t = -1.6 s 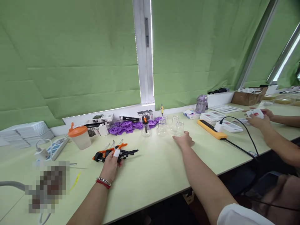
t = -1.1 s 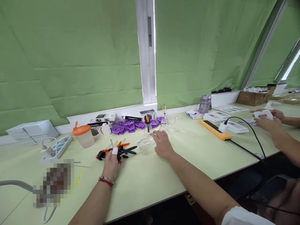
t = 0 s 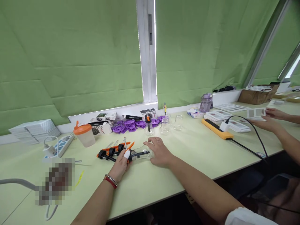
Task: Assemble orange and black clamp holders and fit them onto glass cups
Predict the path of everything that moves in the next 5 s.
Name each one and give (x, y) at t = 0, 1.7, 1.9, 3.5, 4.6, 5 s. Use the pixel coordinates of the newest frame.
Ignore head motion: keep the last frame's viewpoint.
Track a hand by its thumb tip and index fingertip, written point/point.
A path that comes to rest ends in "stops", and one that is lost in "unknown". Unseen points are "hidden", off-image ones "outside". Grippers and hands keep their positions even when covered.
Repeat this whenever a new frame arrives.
left hand: (130, 150)/(133, 153) (128, 149)/(131, 151) (128, 149)/(132, 153) (124, 148)/(126, 152) stops
right hand: (153, 158)/(144, 144) (148, 158)/(146, 143) (147, 152)/(145, 146) (143, 163)/(144, 138) (145, 149)/(145, 150) (146, 149)/(146, 145)

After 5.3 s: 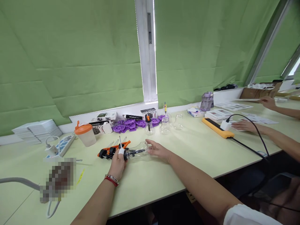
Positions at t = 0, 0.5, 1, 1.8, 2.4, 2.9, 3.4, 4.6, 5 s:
right hand: (147, 150)/(144, 142) (147, 153)/(145, 141) (146, 150)/(144, 143) (146, 151)/(144, 143) (147, 150)/(144, 144) (147, 150)/(145, 141) (147, 150)/(145, 142) (147, 155)/(144, 142) (146, 148)/(149, 152)

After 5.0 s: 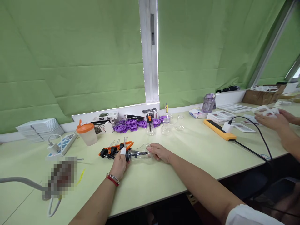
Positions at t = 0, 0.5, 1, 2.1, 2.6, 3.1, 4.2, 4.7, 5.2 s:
clear glass cup: (142, 154) (143, 153) (144, 149) (140, 132) stops
clear glass cup: (166, 128) (166, 128) (166, 128) (166, 128) (166, 128) (167, 127) (149, 147) (143, 153) (145, 155)
orange and black clamp holder: (128, 155) (129, 155) (131, 146) (138, 122) stops
orange and black clamp holder: (122, 146) (122, 146) (122, 146) (122, 146) (124, 153) (127, 152) (122, 151) (126, 153) (129, 156)
right hand: (147, 148)/(150, 152) (148, 147)/(147, 152) (144, 157)/(146, 139) (135, 143)/(138, 139) (140, 156)/(139, 156) (163, 133)/(173, 126) (158, 153)/(152, 138) (149, 162)/(147, 144) (151, 163)/(148, 145)

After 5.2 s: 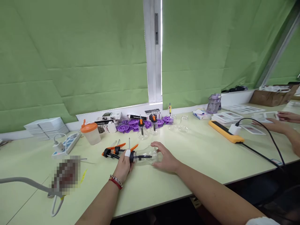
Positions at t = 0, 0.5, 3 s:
right hand: (154, 165)/(151, 146) (154, 164)/(153, 144) (154, 158)/(152, 142)

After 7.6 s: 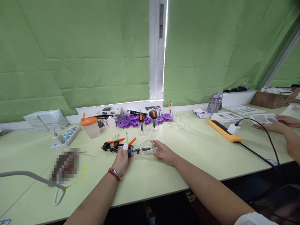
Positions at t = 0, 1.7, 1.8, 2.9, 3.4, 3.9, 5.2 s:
clear glass cup: (145, 149) (145, 148) (145, 148) (163, 125) (161, 124) stops
clear glass cup: (183, 122) (183, 122) (183, 122) (183, 122) (183, 122) (183, 121) (147, 145)
orange and black clamp holder: (130, 151) (131, 150) (131, 150) (163, 115) stops
orange and black clamp holder: (116, 144) (116, 144) (116, 144) (118, 142) (118, 143) (125, 146) (133, 147)
left hand: (128, 143)/(132, 147) (130, 143)/(132, 149) (131, 143)/(132, 149) (120, 146)/(116, 142) (117, 147)/(117, 140) (124, 150)/(124, 141) (135, 151)/(136, 143)
right hand: (152, 153)/(150, 142) (150, 154)/(147, 141) (149, 156)/(146, 141) (159, 127)/(166, 122) (173, 122)/(182, 117) (178, 126)/(187, 123) (156, 149)/(148, 139)

